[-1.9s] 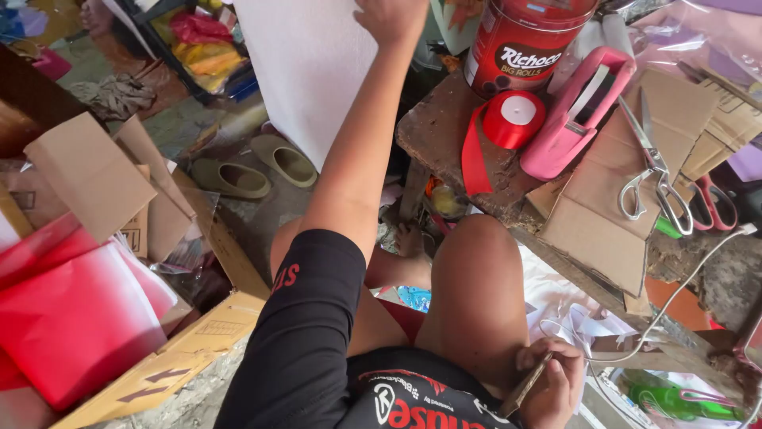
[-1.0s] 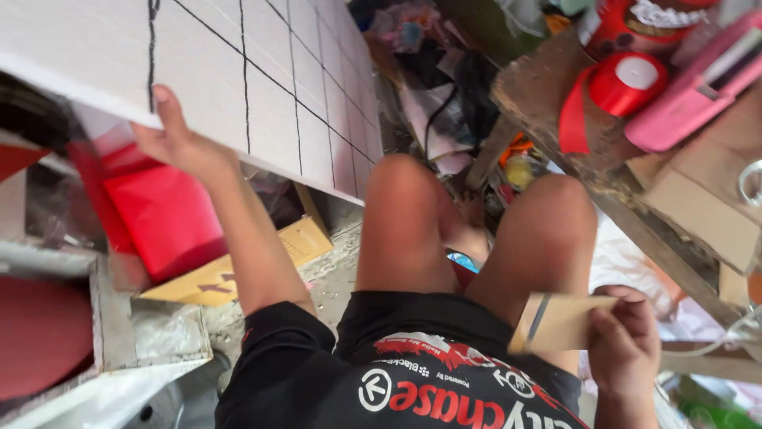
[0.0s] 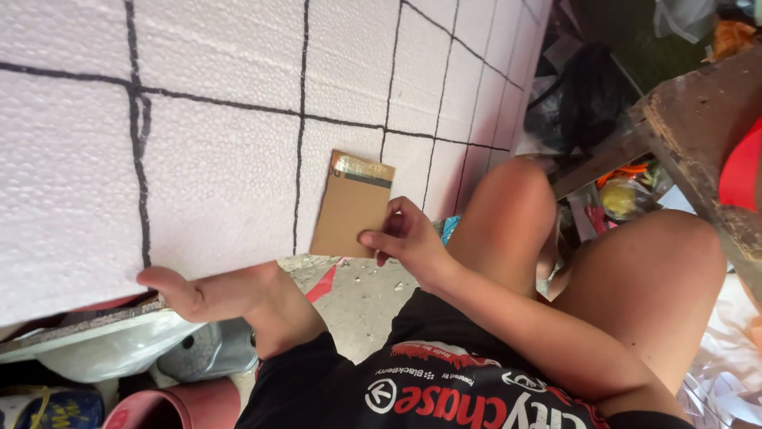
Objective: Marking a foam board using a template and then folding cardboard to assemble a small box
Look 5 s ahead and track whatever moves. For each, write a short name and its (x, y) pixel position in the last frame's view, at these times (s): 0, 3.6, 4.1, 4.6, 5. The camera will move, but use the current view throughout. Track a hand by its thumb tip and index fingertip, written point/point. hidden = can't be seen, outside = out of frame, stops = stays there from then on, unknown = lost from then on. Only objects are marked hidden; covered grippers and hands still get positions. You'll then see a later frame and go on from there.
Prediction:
white foam board: (256, 125) (487, 81) (483, 98) (496, 149) (466, 153)
small cardboard template with black stripe: (352, 205) hidden (656, 318) outside (755, 368)
left hand: (145, 278)/(132, 206) (250, 183)/(268, 137) (314, 154)/(340, 112) (320, 224)/(367, 204) (319, 263)/(342, 260)

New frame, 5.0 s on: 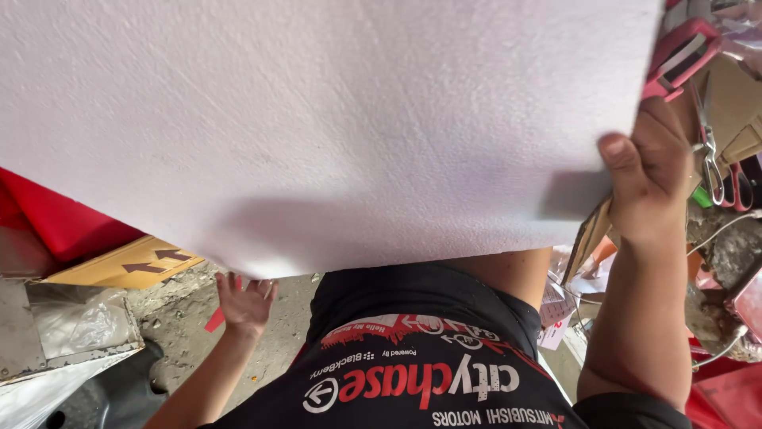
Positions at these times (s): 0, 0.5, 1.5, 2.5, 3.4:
white foam board: (345, 119) (334, 136) (331, 115) (337, 120) (345, 140)
small cardboard template with black stripe: (588, 238) (563, 192) (566, 227) (506, 215) (516, 202)
left hand: (216, 273)/(244, 265) (200, 266)/(206, 262) (172, 262)/(186, 257) (214, 252)/(222, 283) (229, 243)/(231, 246)
right hand: (616, 133)/(618, 160) (579, 89)/(604, 129) (607, 144)/(600, 170) (536, 151)/(549, 147) (562, 149)/(568, 144)

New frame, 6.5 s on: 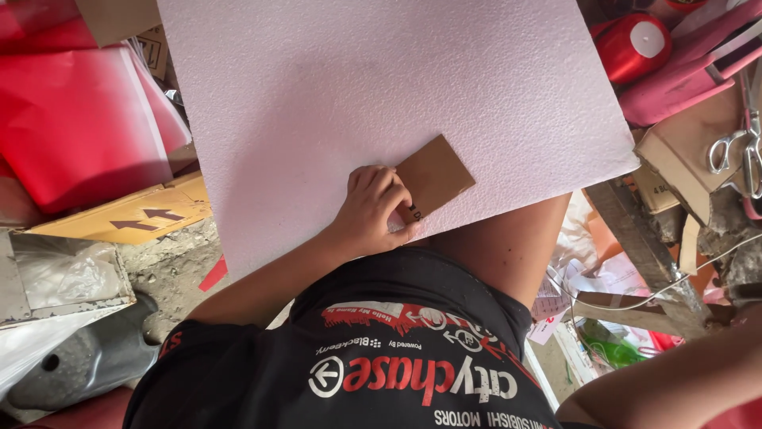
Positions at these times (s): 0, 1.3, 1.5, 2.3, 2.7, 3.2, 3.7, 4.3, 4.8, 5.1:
white foam board: (387, 107) (367, 123) (381, 123) (373, 117) (373, 117) (373, 117) (373, 117) (373, 117) (383, 142) (364, 154)
small cardboard template with black stripe: (431, 178) (308, 223) (308, 223) (308, 223) (308, 223) (308, 223) (308, 223) (308, 223) (299, 233) (288, 247)
green marker: hidden (406, 222) (375, 237) (400, 202) (539, 227) (374, 242) (386, 259) (395, 230) (354, 188) (319, 215)
black marker cap: hidden hidden hidden (374, 244) (320, 250) (359, 247) (376, 262) (359, 237) (397, 218) (351, 251)
left hand: (416, 224)/(405, 204) (227, 235)/(236, 209) (242, 233)/(251, 215) (386, 254)/(380, 245) (338, 261)/(333, 257) (372, 261)/(357, 238) (386, 270)/(365, 263) (363, 252)/(356, 218) (263, 245)/(267, 233) (252, 253)/(283, 234)
right hand: (704, 287)/(741, 258) (387, 233)/(388, 202) (364, 251)/(369, 218) (404, 178)/(408, 205) (540, 215)/(551, 217) (381, 245)/(376, 226) (393, 246)/(396, 242) (394, 233)/(395, 219) (352, 213)/(344, 192) (325, 246)/(297, 223)

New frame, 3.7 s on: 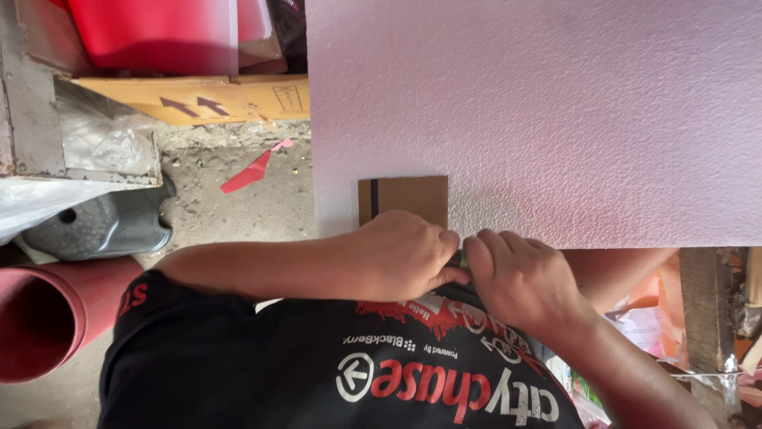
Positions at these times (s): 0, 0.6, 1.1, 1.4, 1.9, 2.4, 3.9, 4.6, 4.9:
white foam board: (536, 117) (536, 117) (493, 118) (466, 126) (436, 123) (431, 123) (444, 127) (431, 125) (434, 126)
small cardboard template with black stripe: (404, 200) (404, 200) (389, 203) (367, 210) (339, 211) (332, 215) (344, 215) stops
green marker: (464, 259) (483, 231) (458, 169) (403, 181) (369, 183) (359, 185) (374, 186) stops
black marker cap: (454, 259) (448, 227) (500, 225) (427, 235) (396, 233) (383, 236) (400, 237) stops
left hand: (465, 274)/(438, 253) (464, 258)/(454, 207) (323, 184)/(324, 168) (311, 190)/(343, 177) (305, 194)/(343, 184) (321, 202)/(346, 178) (355, 225)/(352, 184) (342, 220)/(347, 183) (352, 221)/(350, 184)
right hand: (479, 249)/(482, 245) (480, 232)/(489, 219) (446, 196)/(444, 168) (394, 215)/(377, 182) (361, 218)/(343, 186) (350, 221)/(333, 185) (368, 226)/(347, 185) stops

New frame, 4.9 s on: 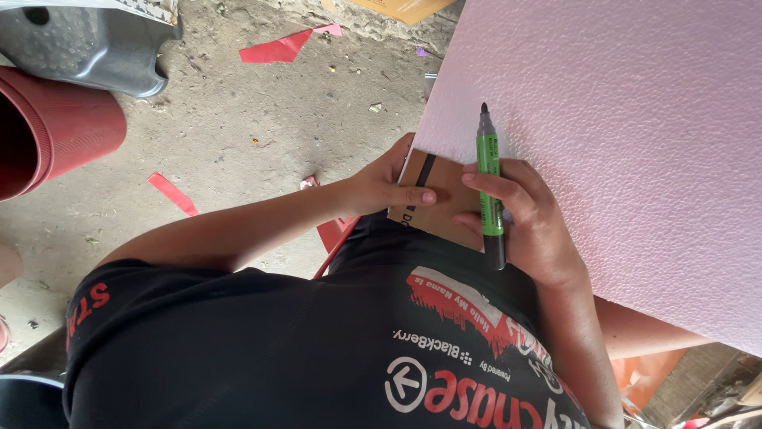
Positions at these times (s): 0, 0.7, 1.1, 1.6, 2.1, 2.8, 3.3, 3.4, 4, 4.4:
white foam board: (607, 143) (607, 144) (612, 138) (617, 139) (637, 141) (637, 141) (637, 141) (626, 142) (619, 147) (618, 145)
small cardboard template with black stripe: (443, 200) (443, 199) (454, 200) (454, 201) (438, 146) (469, 165) (457, 192) (459, 190) (452, 195) (448, 199)
green marker: (489, 179) (493, 176) (595, 155) (545, 147) (594, 182) (607, 187) (557, 171) (552, 171) (533, 171) (530, 174)
black marker cap: (494, 251) (495, 248) (659, 216) (600, 201) (585, 266) (598, 273) (546, 242) (529, 242) (512, 240) (519, 245)
left hand: (432, 196)/(439, 146) (439, 197)/(437, 152) (444, 196)/(434, 155) (447, 200)/(436, 161) (424, 115)/(411, 93) (468, 220)/(454, 158) (423, 160)/(420, 121) (441, 182)/(440, 139) (435, 203)/(437, 149) (427, 191)/(437, 147)
right hand: (453, 216)/(460, 169) (457, 213)/(467, 166) (624, 181)/(589, 137) (547, 175)/(532, 114) (534, 204)/(567, 184) (535, 203)/(612, 191) (498, 182)/(534, 165) (498, 180)/(527, 163) (493, 187)/(511, 169) (492, 189)/(511, 173)

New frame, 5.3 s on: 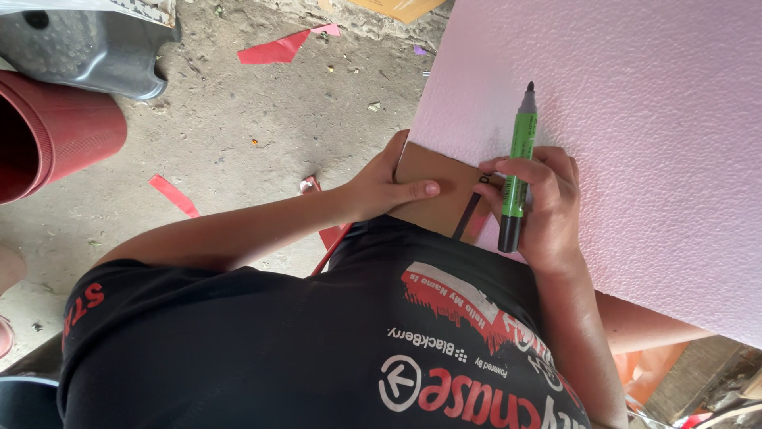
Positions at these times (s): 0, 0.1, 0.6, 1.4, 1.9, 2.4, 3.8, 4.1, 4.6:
white foam board: (604, 141) (604, 141) (605, 139) (615, 131) (624, 124) (651, 112) stops
small cardboard template with black stripe: (441, 193) (441, 193) (438, 193) (441, 194) (443, 194) (442, 192) (693, 222) (686, 247) (474, 218)
green marker: (520, 162) (521, 162) (521, 162) (527, 163) (532, 160) (528, 161) outside outside (606, 223)
black marker cap: (508, 234) (509, 234) (511, 235) (517, 235) (520, 233) (515, 230) (735, 352) outside (545, 289)
left hand: (440, 190)/(433, 141) (443, 193)/(432, 143) (419, 154)/(429, 144) (403, 167)/(426, 153) (405, 168)/(427, 153) (434, 175)/(423, 84) (612, 228)/(611, 202) (606, 238)/(587, 223) (452, 190)/(462, 184)
right hand: (480, 182)/(501, 164) (479, 182)/(502, 163) (480, 182)/(503, 164) (484, 183)/(509, 166) (485, 185)/(509, 167) (481, 182)/(508, 162) (727, 272)/outside outside (501, 269)/(560, 242)

